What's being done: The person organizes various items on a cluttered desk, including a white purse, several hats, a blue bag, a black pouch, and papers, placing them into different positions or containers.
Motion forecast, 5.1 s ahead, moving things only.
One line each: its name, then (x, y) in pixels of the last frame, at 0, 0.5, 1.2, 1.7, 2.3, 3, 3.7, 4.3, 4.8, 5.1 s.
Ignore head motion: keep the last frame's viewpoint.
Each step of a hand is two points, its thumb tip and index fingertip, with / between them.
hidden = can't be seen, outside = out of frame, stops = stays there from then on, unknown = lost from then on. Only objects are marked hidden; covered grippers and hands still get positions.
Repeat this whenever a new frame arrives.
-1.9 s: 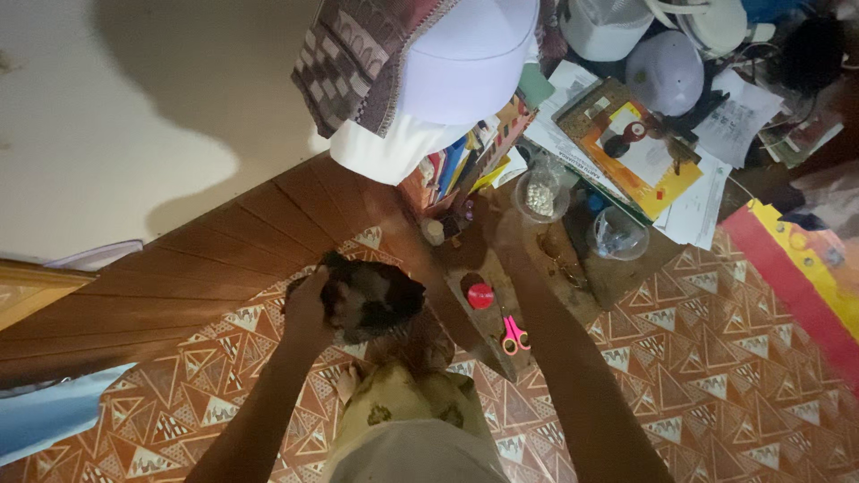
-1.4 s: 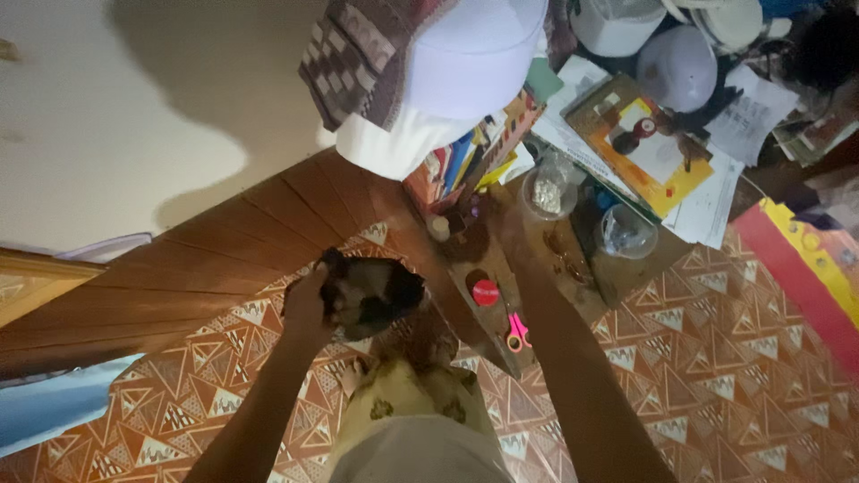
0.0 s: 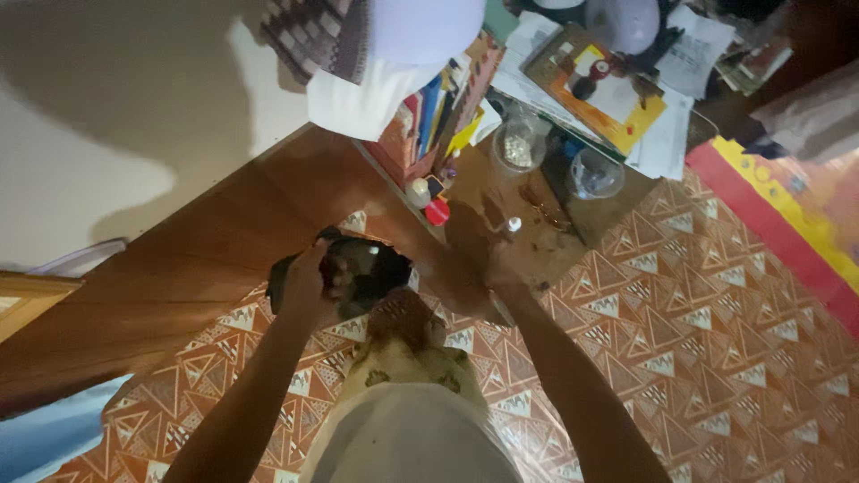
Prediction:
black plastic bag: (357, 274) (384, 271) (358, 270) (375, 279) (352, 283) (364, 273) (380, 272) (386, 268) stops
pink scissors: hidden (469, 253) (498, 267) stops
small white-capped bottle: (513, 225) (513, 225) (513, 225) (467, 228) (482, 221) stops
thin-framed eyeglasses: (544, 208) (544, 208) (544, 208) (544, 208) (544, 208) (567, 221) (509, 241) (485, 230) stops
long dark knife: (557, 181) (557, 181) (557, 181) (557, 181) (557, 181) (557, 181) (557, 181) (564, 183) (530, 205) (523, 213)
left hand: (322, 239)/(338, 260) (330, 236)/(341, 244) (318, 241)/(332, 244) (318, 242)/(332, 265) (299, 259)/(311, 269) (318, 249)/(328, 264) (325, 243)/(334, 251) (337, 235)/(347, 249) (349, 229)/(356, 243) (350, 233)/(357, 244)
right hand: (478, 242)/(486, 233) (454, 266)/(456, 253) (496, 236)/(506, 226) (457, 233)/(466, 221) (484, 218)/(491, 207) (523, 215)/(527, 211) (496, 227)/(501, 215) (545, 218)/(547, 213) (520, 249)/(531, 247) (512, 248)/(513, 239)

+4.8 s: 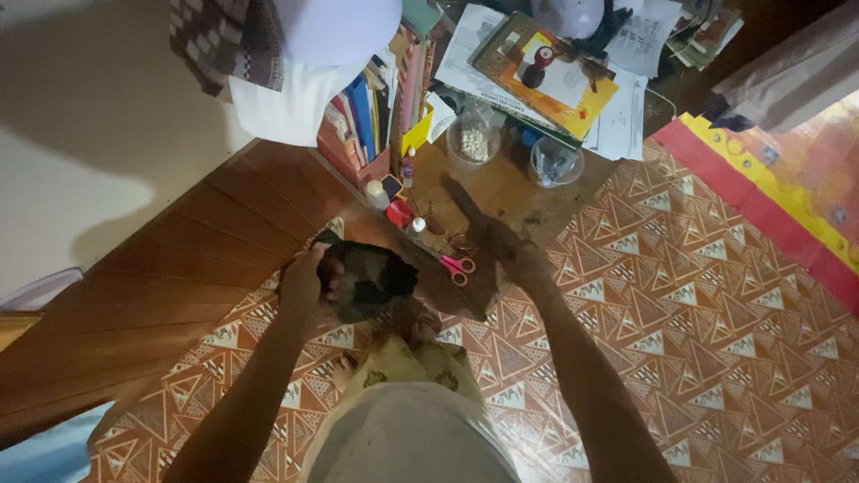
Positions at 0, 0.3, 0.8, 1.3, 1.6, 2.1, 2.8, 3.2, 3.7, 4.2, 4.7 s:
black plastic bag: (365, 278) (365, 279) (362, 289) (350, 294) (348, 290) (356, 292) (356, 292) (357, 289) (357, 288) (356, 283) (361, 280)
long dark knife: (475, 215) (457, 223) (452, 235) (455, 247) stops
clear plastic cup with sachets: (556, 162) (556, 162) (556, 162) (544, 172) (531, 179) (467, 201) (473, 203) (461, 206) (451, 194) stops
clear plastic cup with bag of white pills: (472, 141) (472, 141) (472, 141) (472, 141) (472, 141) (472, 141) (472, 141) (472, 141) (472, 141) (503, 150) (458, 164)
left hand: (321, 246)/(329, 259) (321, 250)/(329, 260) (315, 258)/(323, 267) (301, 266)/(309, 275) (304, 262)/(317, 282) (312, 263)/(325, 283) (307, 261)/(323, 280) (309, 263)/(321, 273) (307, 261)/(321, 272) (307, 257)/(320, 270) (316, 249)/(330, 274)
right hand: (501, 255)/(512, 253) (492, 255)/(493, 246) (477, 255)/(474, 245) (525, 199)/(537, 192) (534, 202)/(526, 196) (486, 228)/(482, 222) (475, 211)/(487, 186) (452, 234)/(472, 193) (472, 209)/(486, 192) (507, 186)/(511, 181) (468, 206)/(467, 195)

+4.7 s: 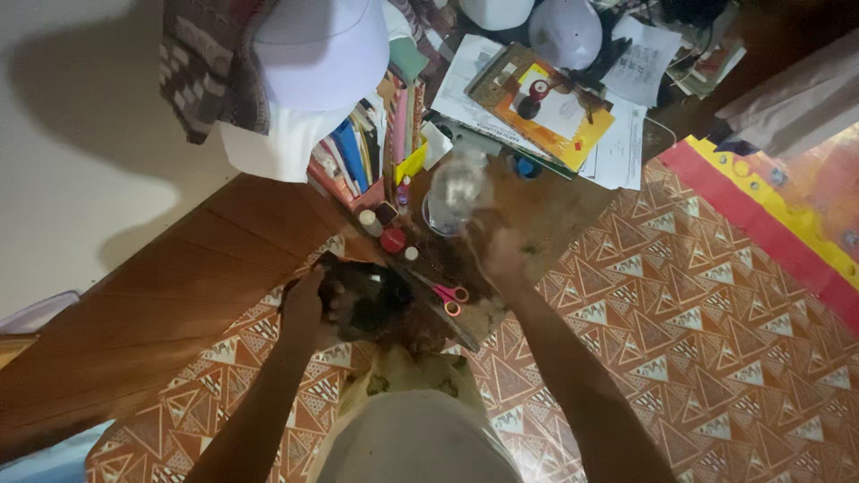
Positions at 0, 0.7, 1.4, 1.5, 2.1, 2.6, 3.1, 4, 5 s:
black plastic bag: (362, 298) (366, 305) (420, 380) (439, 390) (608, 385) (711, 292) (827, 203) outside outside
clear plastic cup with bag of white pills: (459, 188) (459, 201) outside stops
left hand: (318, 267)/(332, 291) (335, 272)/(344, 292) (424, 328)/(419, 348) (444, 335)/(450, 336) (574, 297)/(569, 308) (654, 243)/(652, 231) (725, 173)/(715, 160) (740, 81)/(690, 71) outside
right hand: (470, 224)/(470, 213) (473, 234)/(478, 206) (443, 341)/(425, 309) (442, 357)/(434, 328) (568, 318)/(564, 310) (670, 261)/(664, 271) (789, 198)/(778, 188) outside outside

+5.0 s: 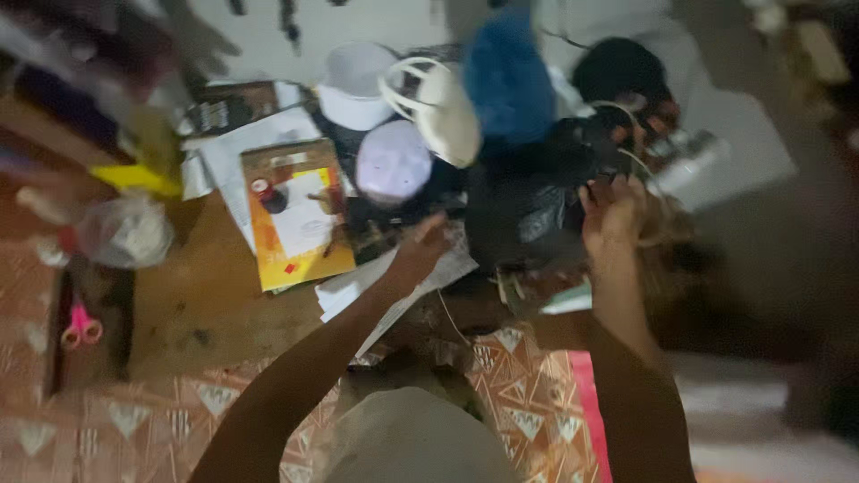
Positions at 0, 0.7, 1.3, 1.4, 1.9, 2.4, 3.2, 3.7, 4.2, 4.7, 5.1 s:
black plastic bag: (530, 204) (534, 164) (556, 172) (576, 157) stops
stack of yellow notebook, books and papers: (295, 215) (295, 215) (295, 215) (295, 215) (295, 215) (381, 194) (386, 208) (385, 211) (381, 216) (386, 241) (385, 258)
brown sunglasses: (326, 208) (326, 208) (326, 208) (326, 208) (326, 208) (326, 208) (416, 199) (429, 195) (468, 183) (451, 102) hidden
left hand: (440, 243)/(435, 208) (409, 271)/(403, 258) (348, 284)/(342, 284) (366, 281)/(356, 269) (345, 282)/(348, 277) (365, 237)/(360, 234) (366, 227)/(369, 226) (369, 237)/(369, 237) (364, 240)/(359, 232) (364, 261)/(359, 252) (357, 276)/(350, 268)
right hand: (619, 181)/(620, 174) (540, 120)/(552, 99) (543, 132)/(549, 115) (513, 150)/(517, 141) (470, 220)/(465, 211) (422, 214)/(425, 179) (424, 212)/(424, 191) (431, 200)/(430, 184) (473, 193)/(465, 172) (452, 109)/(447, 94) (430, 106)/(432, 104)

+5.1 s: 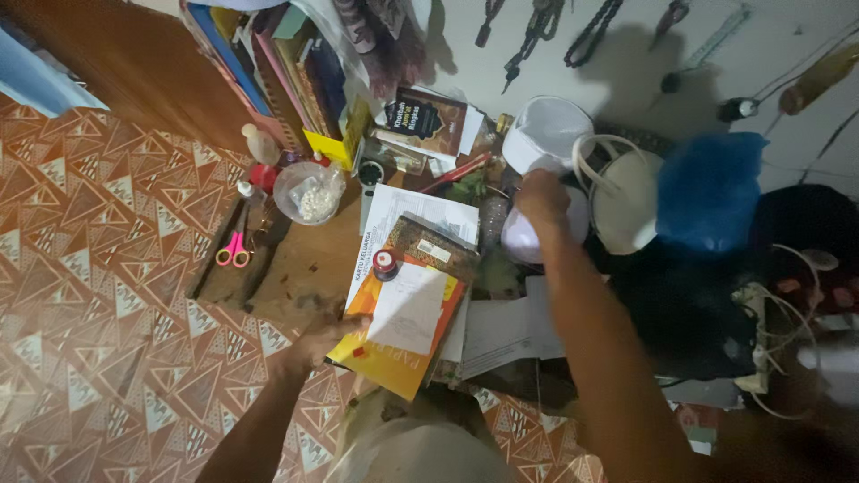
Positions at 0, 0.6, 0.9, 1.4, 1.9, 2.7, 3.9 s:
stack of yellow notebook, books and papers: (407, 302) (409, 303) (414, 300) (422, 283) (424, 273) (498, 268) (521, 296)
left hand: (366, 320)/(366, 304) (370, 317)/(368, 305) (373, 315)/(370, 296) (381, 304)/(385, 288) (383, 292)/(382, 274) (455, 281)/(449, 264) (389, 227)/(391, 207)
right hand: (525, 187)/(528, 185) (529, 203)/(534, 199) (518, 204)/(528, 199) (503, 244)/(516, 216) (514, 265)/(506, 242) (537, 296)/(536, 274) (559, 320)/(571, 296)

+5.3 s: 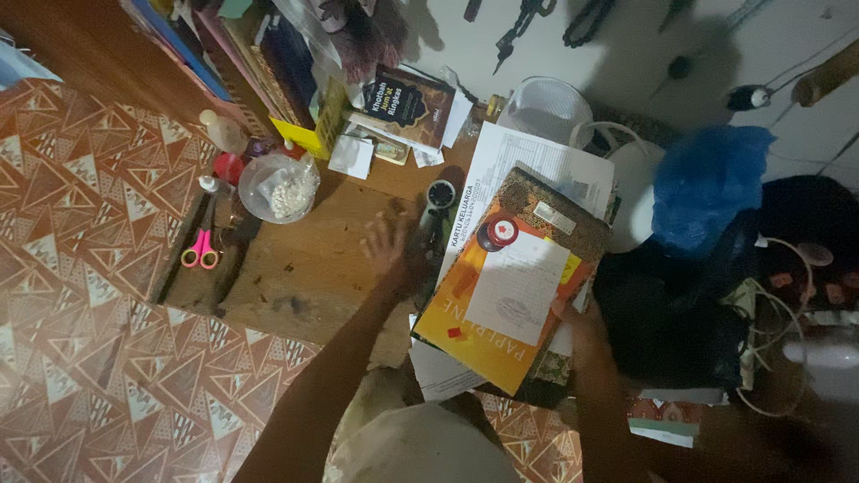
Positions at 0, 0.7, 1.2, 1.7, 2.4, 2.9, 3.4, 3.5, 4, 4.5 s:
clear plastic cup with bag of white pills: (278, 188) (278, 188) (283, 155) (271, 135) (167, 84) (169, 92) (196, 94) (200, 95) (279, 109) (311, 121)
stack of yellow notebook, books and papers: (514, 279) (499, 279) (434, 284) (400, 274) (317, 241) (312, 231) (303, 230) stops
grey handheld magnifier: (438, 204) hidden hidden hidden (401, 149) stops
left hand: (419, 244)/(405, 213) (391, 241)/(382, 216) (305, 186)/(290, 165) (292, 156)/(296, 149) (199, 133)/(208, 124) (222, 149)/(222, 136) (224, 141)/(241, 136) (226, 141)/(238, 131) (293, 168)/(293, 156) (313, 155)/(320, 155)
right hand: (553, 306)/(561, 282) (541, 306)/(552, 276) (478, 300)/(496, 278) (434, 286)/(475, 274) (349, 258)/(367, 242) (342, 244)/(362, 240) (326, 249)/(357, 267) (326, 247)/(352, 260) (336, 252)/(369, 261) (322, 255)/(356, 251)

